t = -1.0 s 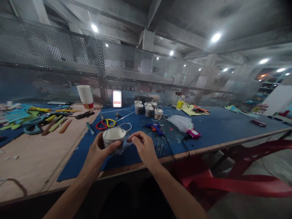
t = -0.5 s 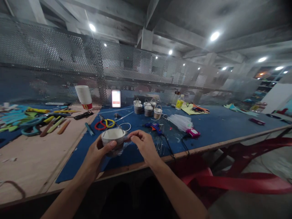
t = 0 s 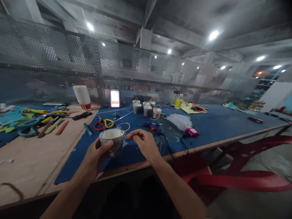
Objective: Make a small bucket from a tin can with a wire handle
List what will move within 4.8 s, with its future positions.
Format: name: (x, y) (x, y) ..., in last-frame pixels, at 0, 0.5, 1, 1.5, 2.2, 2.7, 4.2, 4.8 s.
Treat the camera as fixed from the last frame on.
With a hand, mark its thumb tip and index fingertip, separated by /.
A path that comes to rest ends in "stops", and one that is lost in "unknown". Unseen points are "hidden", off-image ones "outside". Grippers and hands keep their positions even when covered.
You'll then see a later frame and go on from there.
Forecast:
left hand: (114, 139)/(115, 132) (113, 140)/(117, 132) (109, 142)/(118, 135) (111, 139)/(119, 133) (118, 139)/(117, 131) (117, 139)/(118, 134) (114, 140)/(120, 134) (113, 139)/(121, 137)
right hand: (134, 136)/(128, 136) (131, 132)/(129, 134) (127, 134)/(128, 135) stops

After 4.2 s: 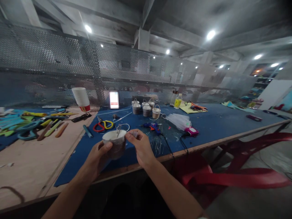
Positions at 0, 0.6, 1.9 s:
small tin bucket with wire handle: (115, 143) (115, 145) (109, 146)
small clear plastic bag: (118, 147) (118, 148) (111, 146)

